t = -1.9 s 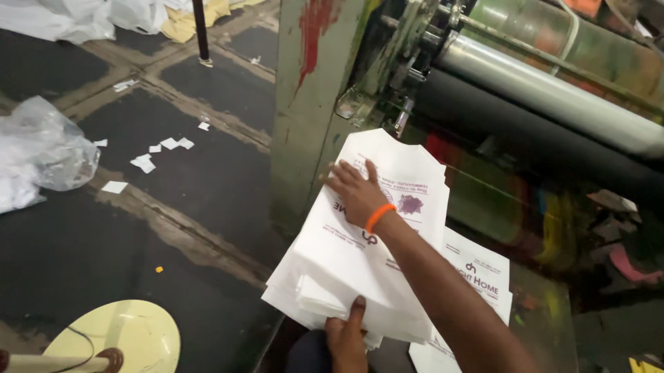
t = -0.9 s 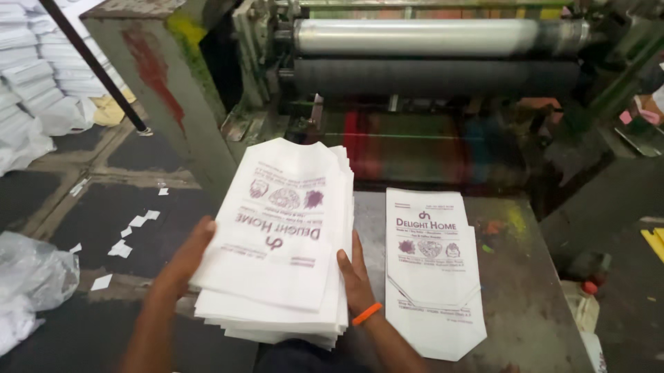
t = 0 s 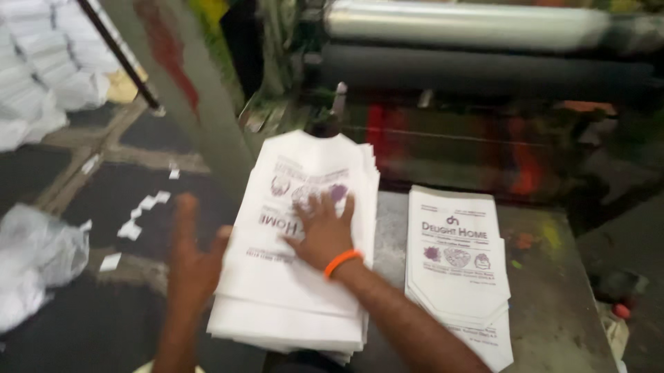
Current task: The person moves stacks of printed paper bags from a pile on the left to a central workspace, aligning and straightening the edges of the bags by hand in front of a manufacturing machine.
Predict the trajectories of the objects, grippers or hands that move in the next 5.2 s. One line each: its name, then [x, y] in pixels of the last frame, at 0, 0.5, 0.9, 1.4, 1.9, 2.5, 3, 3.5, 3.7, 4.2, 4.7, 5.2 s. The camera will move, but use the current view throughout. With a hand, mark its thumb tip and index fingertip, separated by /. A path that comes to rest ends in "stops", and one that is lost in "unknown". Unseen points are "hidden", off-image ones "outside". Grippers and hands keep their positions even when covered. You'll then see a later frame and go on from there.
large stack of printed white bags: [299, 238] [311, 246] [307, 238] stops
bundle of printed white bags: [459, 269] [459, 269] [459, 269] [463, 286] [463, 286] [462, 285] [462, 280] [465, 287] [467, 285] [459, 282] [464, 282] [463, 277]
left hand: [230, 242]/[190, 210] [304, 315]/[258, 324] [342, 330]/[309, 337] [426, 319]/[428, 344] [408, 303]/[419, 322] [419, 304]/[429, 309] [415, 308]/[428, 313] [412, 287]/[426, 299] [420, 293]/[434, 303] [429, 290]/[415, 281] [420, 288]/[419, 291] [436, 295]/[417, 279]
right hand: [285, 236]/[302, 198] [305, 169]/[323, 146] [399, 174]/[399, 151] [531, 321]/[525, 344] [532, 303]/[520, 320] [535, 297]/[507, 309] [506, 303]/[500, 312] [513, 311]/[498, 319] [544, 289]/[505, 300] [521, 289]/[516, 310] [535, 289]/[513, 305] [516, 287]/[513, 305]

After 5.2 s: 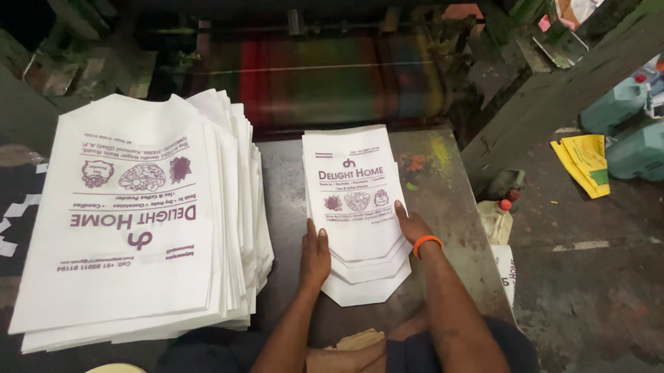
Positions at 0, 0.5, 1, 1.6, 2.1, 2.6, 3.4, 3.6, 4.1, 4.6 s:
left hand: [323, 232]/[307, 220] [314, 229]/[310, 225] [326, 231]/[308, 220] [318, 230]/[303, 224] [325, 232]/[311, 220] [328, 233]/[310, 219] [356, 274]/[306, 217] [354, 278]/[306, 218] [349, 263]/[306, 215] [316, 206]/[313, 208]

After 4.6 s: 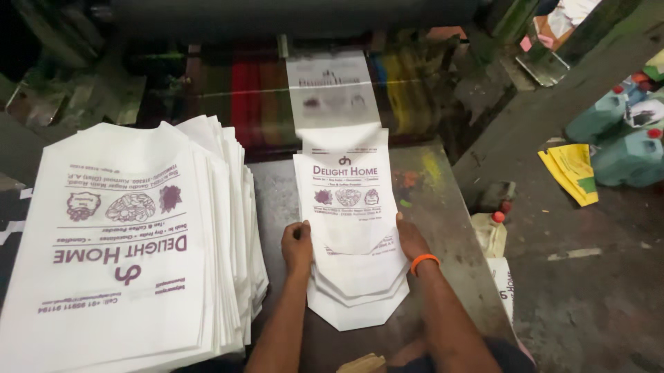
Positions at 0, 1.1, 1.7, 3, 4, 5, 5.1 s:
left hand: [308, 223]/[305, 224] [309, 238]/[300, 229] [310, 238]/[297, 225] [301, 237]/[304, 232] [294, 235]/[303, 233] [298, 236]/[302, 234] [302, 236]/[303, 233]
right hand: [400, 214]/[398, 223] [418, 214]/[405, 223] [400, 212]/[390, 229] stops

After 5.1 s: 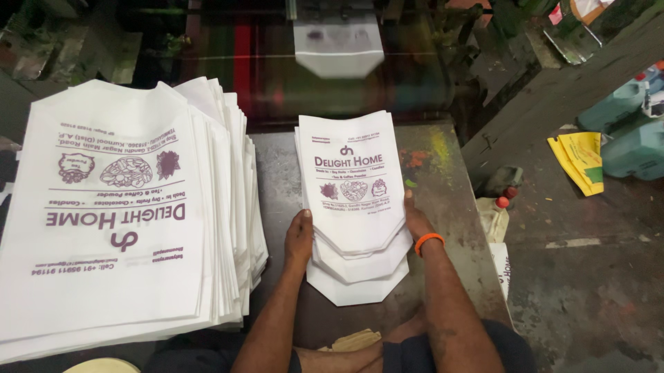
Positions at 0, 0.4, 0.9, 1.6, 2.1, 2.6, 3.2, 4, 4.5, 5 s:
right hand: [410, 192]/[401, 212] [411, 192]/[401, 210] [410, 193]/[398, 211] [412, 191]/[395, 210] [412, 191]/[394, 210] [410, 192]/[398, 209] [411, 198]/[399, 213] [415, 194]/[395, 212] [424, 191]/[400, 214] [413, 194]/[398, 213]

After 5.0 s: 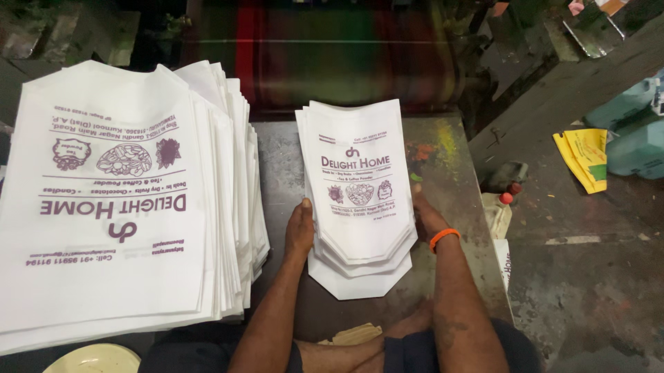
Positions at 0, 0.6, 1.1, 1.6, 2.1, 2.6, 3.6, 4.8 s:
bundle of printed white bags: [358, 192] [356, 189] [372, 176] [506, 219] [528, 224] [539, 233] [427, 160] [144, 155]
left hand: [306, 202]/[310, 203] [298, 196]/[317, 204] [349, 197]/[339, 183] [472, 218]/[463, 177] [489, 221]/[483, 175] [515, 238]/[503, 166] [296, 299]/[290, 228] outside/[11, 202]
right hand: [417, 187]/[399, 206] [424, 181]/[395, 210] [407, 191]/[405, 183] [540, 238]/[550, 205] [560, 261]/[575, 233] [593, 250]/[609, 223] [435, 29]/outside [240, 111]/[273, 91]

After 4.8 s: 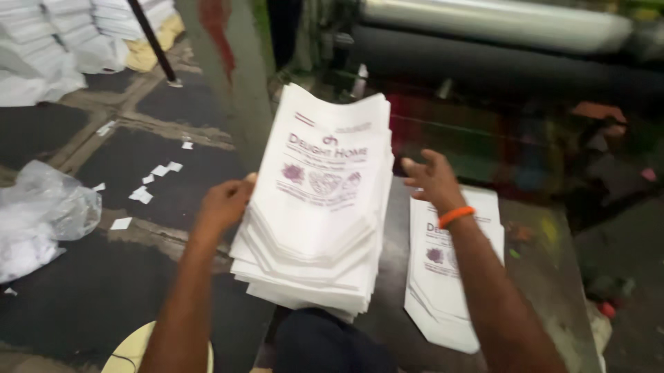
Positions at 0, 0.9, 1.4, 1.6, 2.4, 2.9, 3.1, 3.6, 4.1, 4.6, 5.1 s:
small stack of printed white bags: [446, 269] [484, 266] [489, 259] [492, 257] [492, 262] [497, 269] [497, 262] [499, 260] [481, 250] stops
left hand: [254, 181]/[250, 191] [413, 258]/[407, 268] [418, 257]/[415, 264] [414, 260]/[412, 281] [411, 283]/[409, 299] [407, 283]/[420, 302] [405, 281]/[416, 299] [408, 261]/[415, 274] [411, 255]/[414, 261] [419, 264]/[411, 254] [417, 260]/[406, 254]
right hand: [407, 166]/[424, 157] [504, 269]/[502, 292] [513, 267]/[503, 294] [519, 268]/[507, 296] [521, 281]/[495, 300] [524, 277]/[487, 286] [528, 276]/[487, 286] [525, 278]/[491, 295] [516, 267]/[505, 287] [514, 276]/[510, 277] [512, 264]/[504, 282]

